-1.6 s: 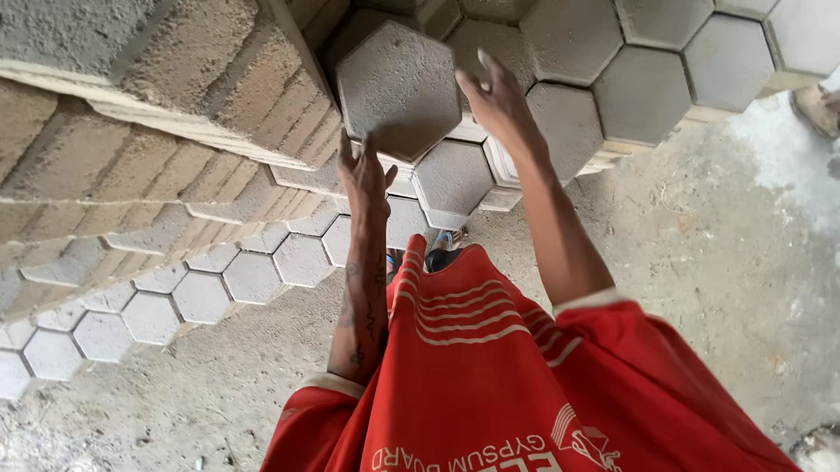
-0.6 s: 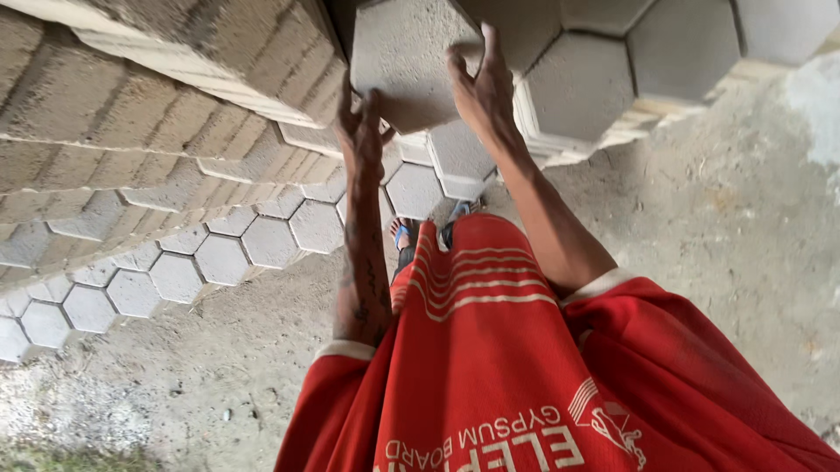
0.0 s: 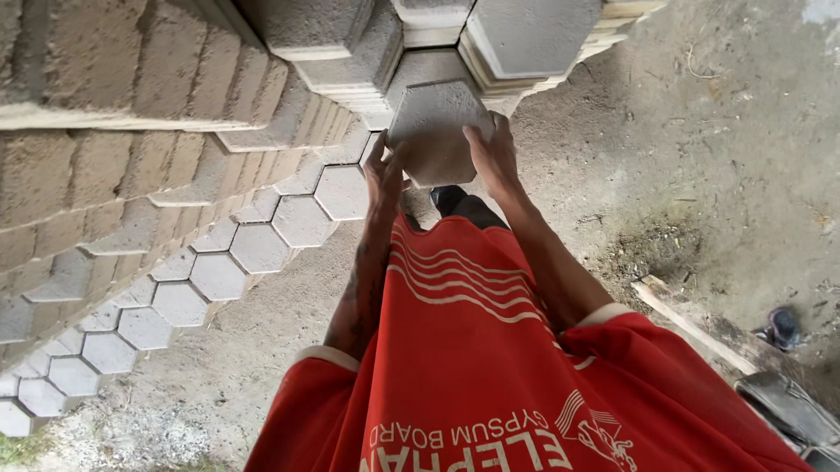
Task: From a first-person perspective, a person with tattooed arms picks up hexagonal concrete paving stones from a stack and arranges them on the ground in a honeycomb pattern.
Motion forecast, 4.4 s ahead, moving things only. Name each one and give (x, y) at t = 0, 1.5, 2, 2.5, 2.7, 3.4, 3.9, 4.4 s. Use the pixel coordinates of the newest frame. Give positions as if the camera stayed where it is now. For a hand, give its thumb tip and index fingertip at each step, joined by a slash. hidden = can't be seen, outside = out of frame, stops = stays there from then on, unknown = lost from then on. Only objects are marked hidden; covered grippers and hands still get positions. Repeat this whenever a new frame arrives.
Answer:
gray hexagonal concrete paver: (440, 131) (417, 111) (417, 111) (417, 111) (417, 111) (417, 111) (417, 111) hidden
gray hexagonal concrete paver: (319, 16) (319, 16) outside (291, 18) (298, 15) (343, 54) (345, 70) (439, 111)
left hand: (406, 139)/(385, 127) (382, 124)/(376, 120) (343, 167)/(350, 153) (318, 96)/(306, 73) (321, 106)/(314, 89) (308, 83)/(271, 57) (309, 112)/(290, 69) (420, 120)/(386, 100)
right hand: (466, 124)/(487, 114) (447, 87)/(488, 64) outside (356, 43)/outside outside (391, 61)/(411, 15) (388, 64)/(411, 41) (477, 107)/(498, 97)

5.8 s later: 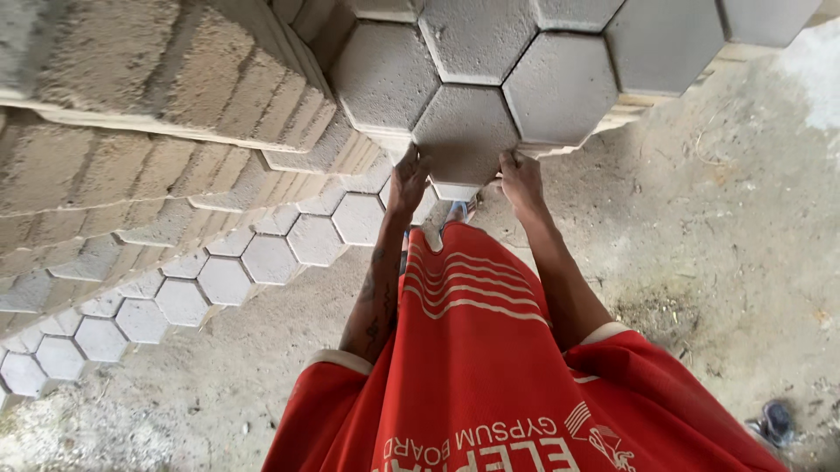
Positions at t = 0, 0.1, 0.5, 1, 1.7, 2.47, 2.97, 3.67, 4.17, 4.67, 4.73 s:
gray hexagonal concrete paver: (465, 132) (462, 137) (405, 172) stops
gray hexagonal concrete paver: hidden hidden outside outside (66, 19) (96, 56) (153, 124) (337, 245) (385, 257) (392, 190) (393, 188)
left hand: (430, 157)/(419, 145) (419, 161)/(414, 154) (261, 176)/(249, 139) (21, 238)/outside outside/(14, 181) (42, 240)/outside (89, 244)/(26, 199) (277, 266)/(277, 230) (361, 259)/(357, 246) (372, 196)/(363, 180) (373, 197)/(362, 183)
right hand: (502, 155)/(500, 158) (493, 162)/(505, 155) (382, 168)/(414, 138) (6, 9)/outside outside (49, 76)/outside (187, 179)/(149, 92) (364, 278)/(392, 255) (407, 262)/(418, 255) (413, 196)/(421, 187) (414, 196)/(421, 185)

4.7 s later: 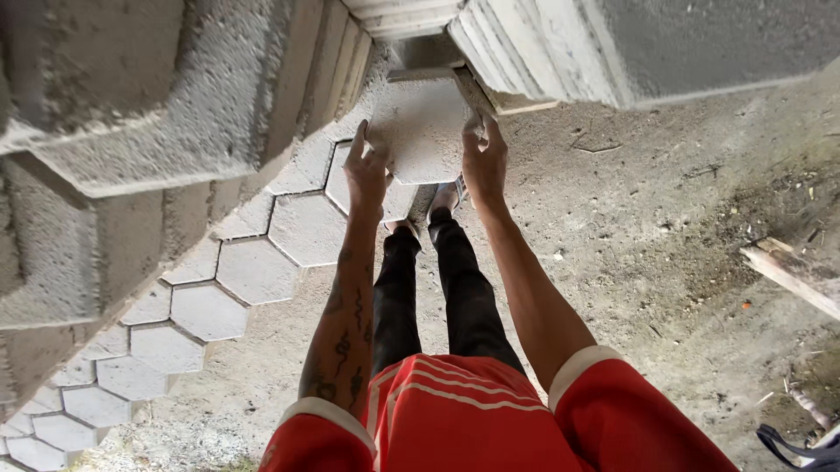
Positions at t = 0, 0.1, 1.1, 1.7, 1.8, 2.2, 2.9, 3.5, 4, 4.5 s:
gray hexagonal concrete paver: (423, 130) (424, 125) (420, 96) (414, 89) stops
left hand: (387, 150)/(361, 122) (388, 149)/(361, 125) (384, 137)/(378, 128) (307, 333)/(313, 290) (204, 421)/(235, 331) unknown
right hand: (467, 133)/(475, 108) (468, 132)/(476, 106) (457, 116)/(464, 116) (477, 282)/(478, 255) (468, 299)/(469, 259) unknown

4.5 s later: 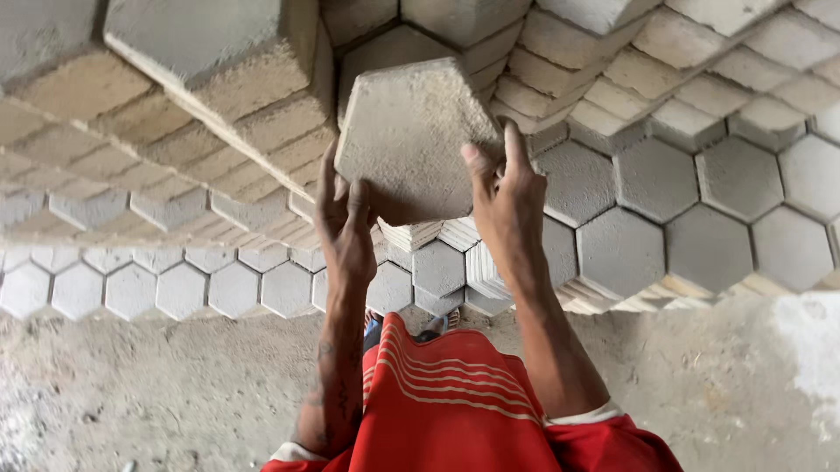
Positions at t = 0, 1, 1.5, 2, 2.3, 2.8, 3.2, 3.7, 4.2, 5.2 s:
gray hexagonal concrete paver: (413, 142) (407, 308) (422, 311) (437, 279) (440, 274) (443, 268) stops
gray hexagonal concrete paver: hidden hidden hidden hidden hidden hidden hidden (406, 94) (406, 136) (410, 147)
left hand: (354, 177)/(327, 140) (374, 307)/(368, 276) (405, 299)/(401, 285) (422, 270)/(415, 261) (418, 270)/(422, 270) (417, 269)/(421, 271) (419, 271)/(415, 268) (370, 239)/(378, 236) (317, 181)/(325, 154) (359, 168)/(358, 159)
right hand: (465, 144)/(497, 118) (431, 322)/(452, 316) (444, 311)/(457, 315) (454, 291)/(461, 297) (461, 284)/(462, 288) (468, 275)/(458, 287) (461, 288)/(457, 295) (466, 195)/(474, 196) (411, 180)/(431, 174) (435, 112)/(454, 90)

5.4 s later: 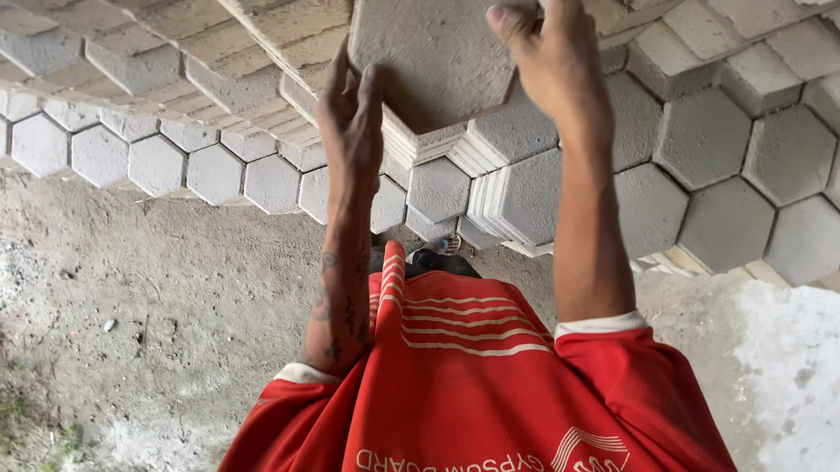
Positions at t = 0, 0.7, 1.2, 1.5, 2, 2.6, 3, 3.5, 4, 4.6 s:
gray hexagonal concrete paver: (430, 55) (412, 127) (408, 241) (432, 212) (436, 201) (447, 190) stops
left hand: (373, 70)/(355, 31) (356, 127)/(344, 76) (388, 221)/(381, 208) (410, 197)/(405, 186) (413, 191)/(413, 198) (418, 180)/(422, 182) (414, 184)/(415, 189) (413, 194)/(412, 186) (383, 166)/(386, 160) (356, 101)/(362, 64)

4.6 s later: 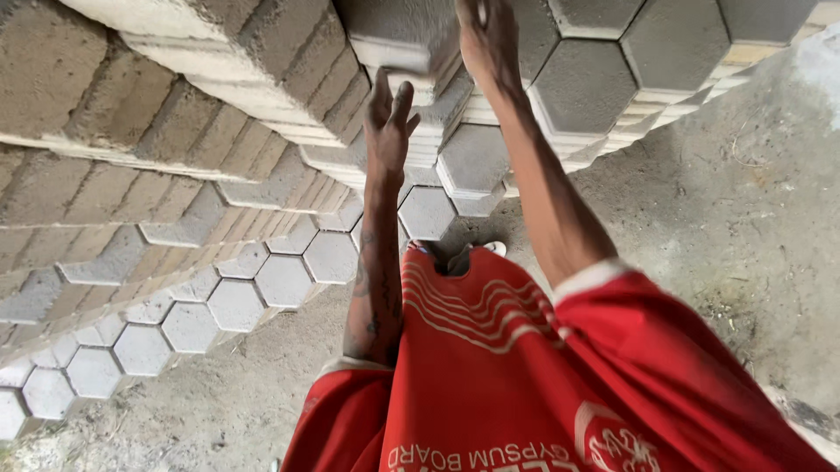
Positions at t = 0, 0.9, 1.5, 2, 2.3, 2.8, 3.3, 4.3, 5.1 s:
gray hexagonal concrete paver: (400, 18) (423, 15) (439, 16) (457, 102) (486, 178) (489, 176) (479, 163) (482, 149) (482, 149)
gray hexagonal concrete paver: hidden hidden hidden hidden hidden hidden hidden (392, 50) (430, 55)
left hand: (407, 85)/(377, 68) (403, 69)/(365, 66) (418, 65)/(384, 54) (429, 119)/(391, 84) (449, 199)/(433, 172) (461, 177)/(453, 160) (458, 169)/(459, 168) (443, 152)/(439, 153) (418, 105)/(382, 99)

